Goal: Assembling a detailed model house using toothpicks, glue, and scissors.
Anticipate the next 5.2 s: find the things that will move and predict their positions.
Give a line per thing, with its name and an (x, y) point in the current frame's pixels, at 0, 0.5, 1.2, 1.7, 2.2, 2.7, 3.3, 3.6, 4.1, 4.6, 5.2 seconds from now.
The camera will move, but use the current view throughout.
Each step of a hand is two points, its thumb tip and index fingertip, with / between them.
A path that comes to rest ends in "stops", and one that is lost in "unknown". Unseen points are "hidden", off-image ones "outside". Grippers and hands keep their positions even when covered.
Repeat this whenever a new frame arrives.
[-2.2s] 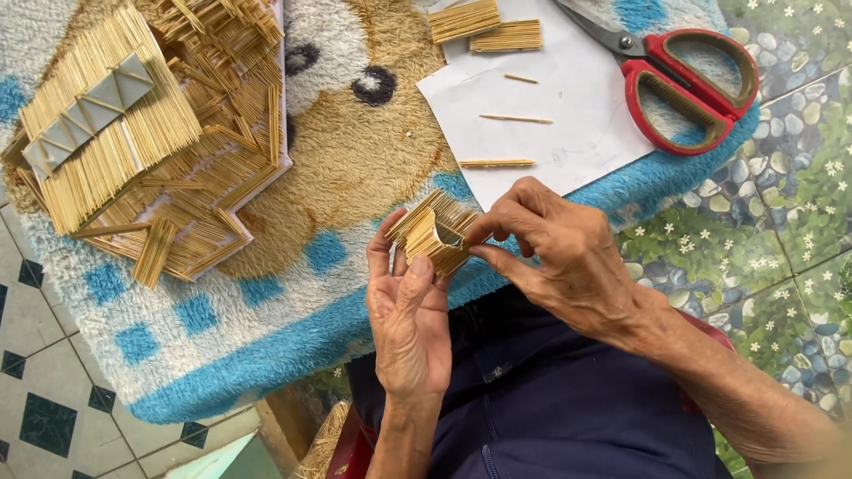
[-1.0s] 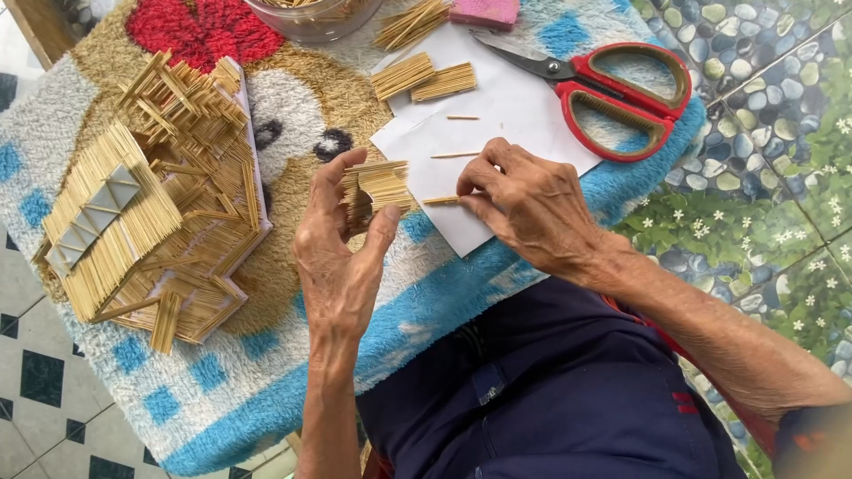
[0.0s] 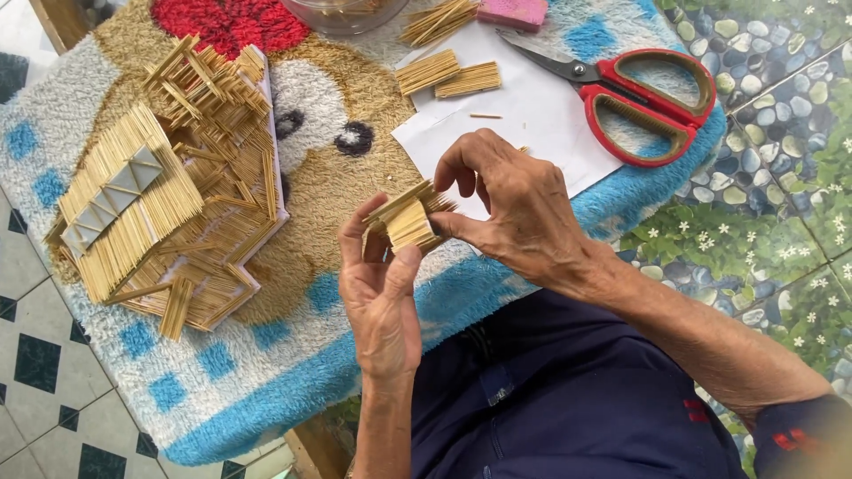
small curved toothpick roof piece: (407, 221) (414, 225) (417, 253) (419, 268) (421, 274) (423, 284) (426, 256) (422, 257) (415, 256) (418, 228) (414, 240)
short toothpick piece: hidden hidden (471, 211) (457, 247) (462, 269) (442, 247) hidden hidden hidden hidden hidden
left hand: (414, 245)/(379, 199) (425, 253)/(384, 210) (446, 262)/(355, 216) (445, 272)/(377, 236) (445, 282)/(387, 247) (448, 284)/(384, 250) (450, 250)/(397, 208) (454, 250)/(404, 212) (451, 249)/(388, 214) (443, 265)/(349, 201) (437, 275)/(400, 225)
right hand: (437, 215)/(446, 186) (438, 207)/(449, 188) (470, 195)/(477, 186) (463, 246)/(472, 227) (465, 266)/(461, 255) (455, 248)/(454, 237) (442, 241)/(438, 231) (428, 245)/(420, 248) (426, 245)/(420, 249) (446, 205)/(437, 197) (451, 225)/(450, 217)

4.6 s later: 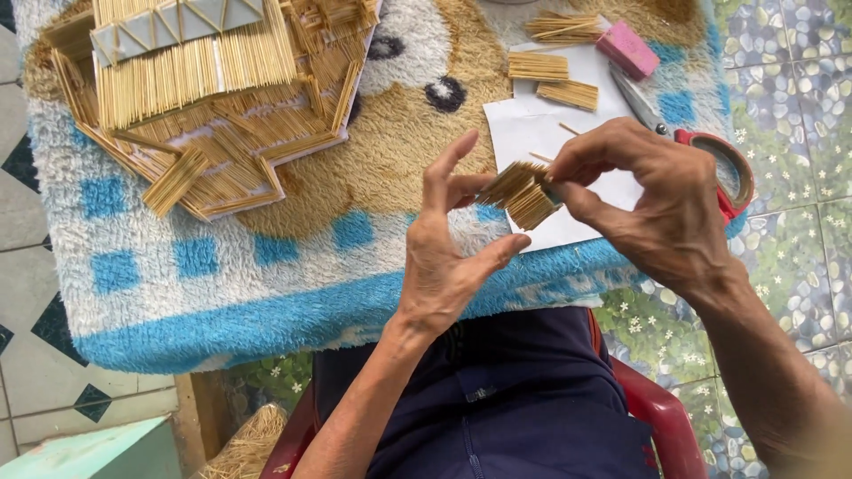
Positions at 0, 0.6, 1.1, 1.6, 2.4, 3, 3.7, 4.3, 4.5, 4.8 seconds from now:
small curved toothpick roof piece: (522, 194) (522, 202) (521, 222) (525, 231) (520, 227) (511, 233) (527, 246) (480, 194) (481, 166) (484, 178)
left hand: (528, 240)/(469, 140) (533, 244)/(499, 186) (532, 267)/(495, 207) (539, 272)/(506, 216) (529, 265)/(522, 224) (513, 260)/(508, 235) (508, 248)/(504, 233) (442, 192)/(452, 171) (440, 173)/(445, 147) (448, 185)/(454, 157)
right hand: (555, 184)/(555, 173) (575, 200)/(577, 193) (574, 232)/(570, 223) (576, 241)/(567, 229) (549, 249)/(567, 230) (540, 257)/(553, 241) (554, 250)/(557, 242) (561, 223)/(558, 215) (551, 216)/(555, 208) (571, 215)/(580, 207)

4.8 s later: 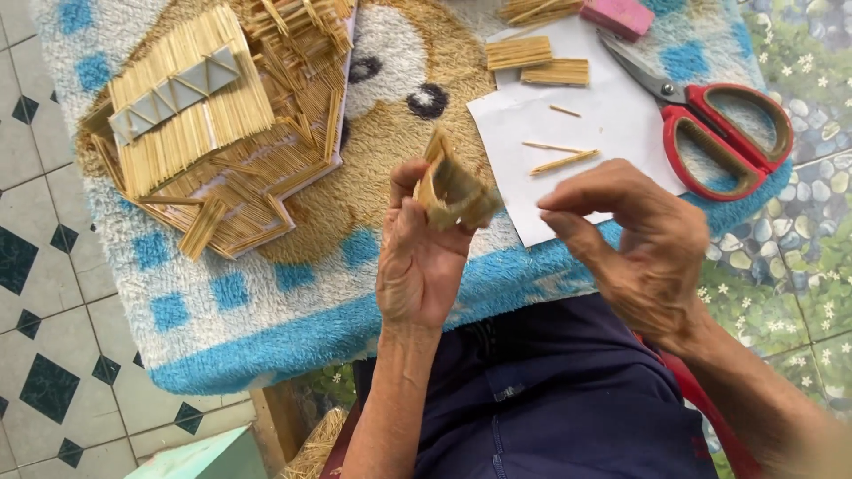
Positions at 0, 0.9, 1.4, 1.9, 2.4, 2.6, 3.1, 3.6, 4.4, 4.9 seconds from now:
small curved toothpick roof piece: (453, 188) (464, 168) (452, 166) (456, 164) (423, 164) (401, 173) (371, 175) (453, 168) (484, 192) (491, 197)
short toothpick piece: (566, 112) (566, 112) (566, 112) (566, 112) (566, 112) (566, 112) (566, 112) (560, 111) (541, 164) hidden
left hand: (416, 202)/(422, 172) (397, 206)/(438, 151) (411, 227)/(429, 157) (422, 228)/(434, 165) (404, 222)/(391, 162) (375, 228)/(353, 168) (344, 208)/(362, 161) (413, 197)/(415, 152) (465, 217)/(454, 184) (474, 224)/(464, 191)
right hand: (543, 212)/(550, 203) (501, 199)/(506, 192) (506, 190)/(510, 184) (492, 189)/(465, 176) (554, 149)/(555, 135) (562, 145)/(564, 139) (611, 130)/(610, 128) (576, 108)/(582, 102) (537, 179)/(535, 175) (514, 186)/(515, 186)

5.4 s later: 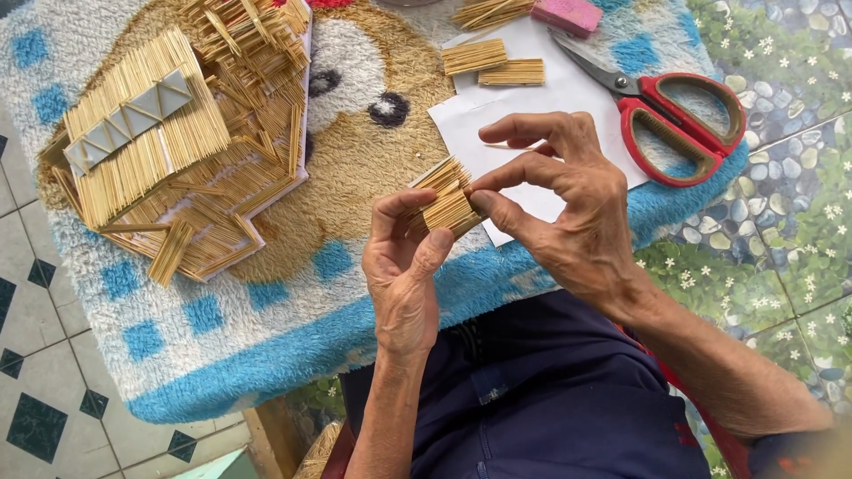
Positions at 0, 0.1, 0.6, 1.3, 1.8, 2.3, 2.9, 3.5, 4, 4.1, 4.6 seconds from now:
small curved toothpick roof piece: (446, 200) (447, 199) (451, 201) (456, 201) (452, 207) (443, 199) (443, 214) (451, 216) (429, 209) (432, 200) (430, 33)
left hand: (443, 232)/(427, 200) (444, 231)/(426, 201) (459, 236)/(436, 203) (465, 237)/(442, 207) (461, 240)/(429, 198) (428, 234)/(422, 226) (446, 236)/(449, 219) (441, 257)/(453, 236) (435, 241)/(443, 231) (428, 230)/(440, 216) (394, 39)/(410, 39)
right hand: (470, 196)/(475, 187) (472, 195)/(477, 186) (478, 198)/(479, 189) (490, 191)/(490, 192) (484, 201)/(484, 197) (481, 193)/(483, 187) (479, 206)/(479, 204) (487, 213)/(489, 209) (472, 213)/(477, 207) (484, 189)/(487, 182) (513, 32)/(520, 18)

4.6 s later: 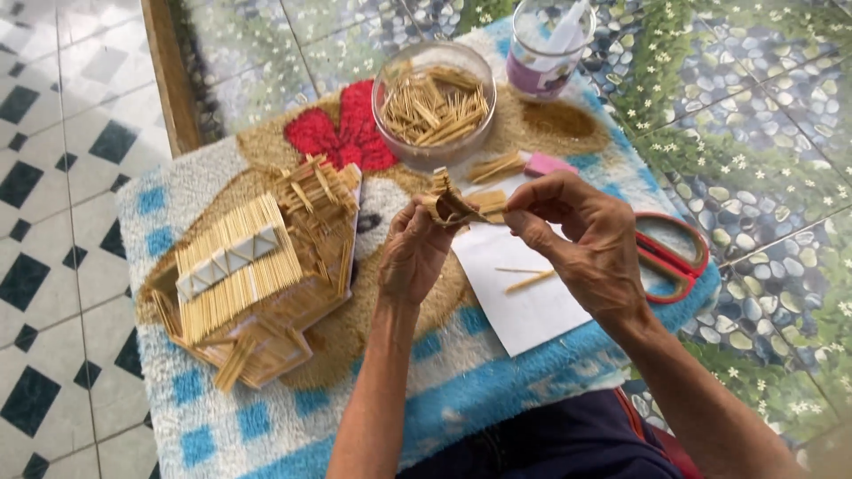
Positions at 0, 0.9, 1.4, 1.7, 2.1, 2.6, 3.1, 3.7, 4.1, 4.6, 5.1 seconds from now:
small curved toothpick roof piece: (450, 204) (451, 195) (459, 193) (460, 194) (465, 195) (466, 196) (461, 192) (455, 189) (457, 192) (454, 191) (436, 209)
left hand: (425, 208)/(436, 207) (446, 213)/(453, 206) (464, 211)/(466, 207) (465, 211)/(467, 210) (467, 211)/(470, 207) (466, 210)/(470, 207) (459, 204)/(462, 201) (453, 203)/(458, 199) (453, 202)/(458, 201) (446, 200)/(454, 202) (412, 211)/(425, 212)
right hand: (507, 219)/(511, 211) (475, 204)/(478, 199) (482, 200)/(485, 196) (480, 201)/(483, 195) (484, 202)/(487, 201) (488, 204)/(483, 198) (494, 203)/(479, 201) (499, 200)/(479, 195) (497, 218)/(478, 209) (489, 203)/(484, 198) (462, 218)/(459, 193)

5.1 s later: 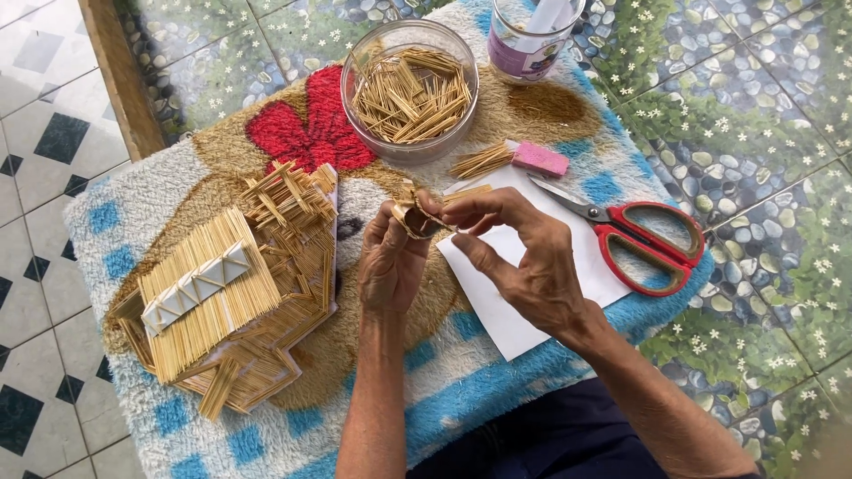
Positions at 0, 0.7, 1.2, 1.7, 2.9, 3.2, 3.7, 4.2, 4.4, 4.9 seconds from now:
small curved toothpick roof piece: (421, 216) (432, 211) (437, 209) (423, 197) (446, 199) (451, 202) (458, 205) (456, 200) stops
left hand: (395, 219)/(410, 219) (403, 219)/(418, 216) (421, 212)/(431, 206) (403, 218)/(412, 209) (432, 219)/(443, 202) (438, 216)/(447, 213) (451, 213)/(457, 213) (460, 214)/(459, 207) stops
right hand: (452, 235)/(447, 208) (460, 232)/(452, 203) (462, 222)/(460, 193) (472, 211)/(474, 195) (468, 224)/(465, 215) (482, 211)/(486, 195) (479, 213)/(487, 184) (471, 209)/(460, 193) (471, 211)/(459, 198) (471, 213)/(458, 202)

